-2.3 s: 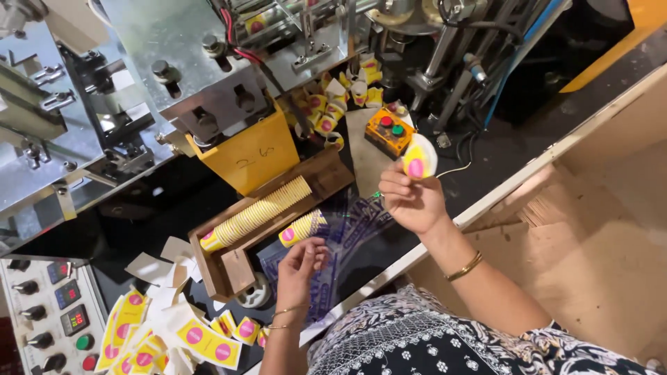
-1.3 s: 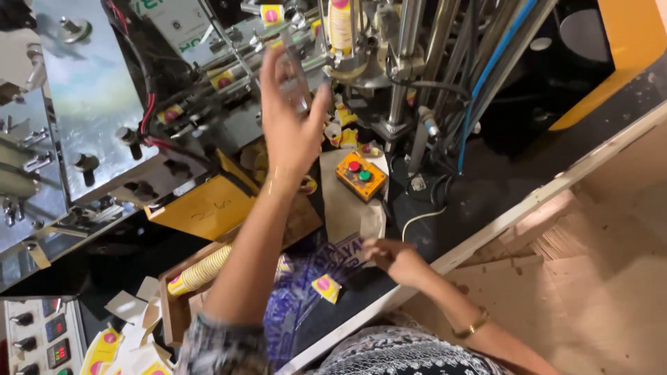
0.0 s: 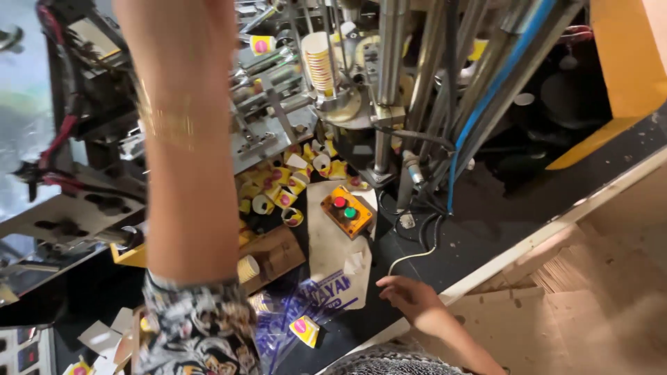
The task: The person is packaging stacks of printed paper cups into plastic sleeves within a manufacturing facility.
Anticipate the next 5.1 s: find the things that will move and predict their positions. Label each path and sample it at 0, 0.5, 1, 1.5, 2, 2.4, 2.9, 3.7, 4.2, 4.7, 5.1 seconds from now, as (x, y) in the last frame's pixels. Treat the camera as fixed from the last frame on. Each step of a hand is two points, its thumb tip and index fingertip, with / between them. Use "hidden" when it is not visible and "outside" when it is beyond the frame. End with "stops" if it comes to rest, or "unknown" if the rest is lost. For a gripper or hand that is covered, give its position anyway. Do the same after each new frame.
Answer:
short stack of yellow paper cups: hidden (295, 275) (252, 348) (220, 336) (210, 333) (214, 337) stops
bundle of purple-printed plastic sleeves: (279, 328) (279, 328) (279, 328) (279, 328) (272, 341) (249, 346) (246, 343) outside (276, 362) outside outside
single purple-printed plastic sleeve: hidden hidden hidden hidden hidden hidden hidden hidden (367, 364) (310, 364) outside
right hand: (389, 295)/(381, 283) (365, 300)/(355, 287) (323, 318)/(320, 306) (291, 332)/(257, 325) (285, 342)/(281, 337) (249, 325)/(245, 320) (237, 352)/(239, 303) outside/(218, 347) (371, 343)/(369, 340) (307, 370)/(308, 351) outside

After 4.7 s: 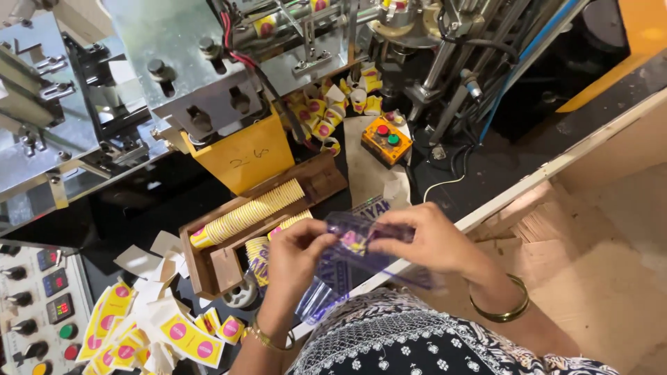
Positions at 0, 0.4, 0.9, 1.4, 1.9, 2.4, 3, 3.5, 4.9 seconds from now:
bundle of purple-printed plastic sleeves: (323, 290) (323, 290) (323, 290) (323, 290) (323, 290) (323, 290) (286, 250) (290, 260) (290, 260)
single purple-printed plastic sleeve: (375, 250) (295, 276) (321, 281) (274, 270) (339, 249) (384, 245) (479, 245) (434, 254) (397, 284)
left hand: (332, 237)/(333, 231) (248, 252)/(244, 255) (310, 278)/(289, 272) (170, 277)/(156, 286) (239, 258)/(233, 266) (271, 263)/(263, 248) (321, 279)/(303, 253) (390, 272)/(387, 265) (373, 255)/(374, 247)
right hand: (378, 250)/(375, 238) (378, 281)/(370, 279) (358, 298)/(342, 282) (389, 263)/(384, 258) (464, 239)/(462, 234) (507, 246)/(494, 244) (534, 251)/(516, 243) (434, 254)/(439, 250) (425, 277)/(420, 277)

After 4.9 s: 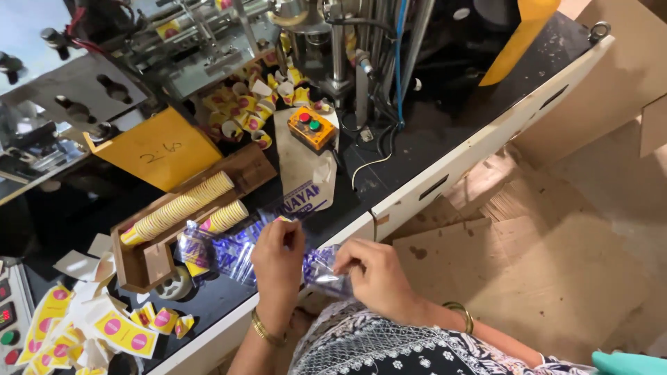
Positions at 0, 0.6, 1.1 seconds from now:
single purple-printed plastic sleeve: (325, 267) (375, 252) (408, 268)
left hand: (307, 241)/(305, 233) (369, 265)/(360, 232) (369, 236)/(362, 218)
right hand: (350, 259)/(343, 258) (379, 237)/(372, 229) (395, 236)/(391, 233)

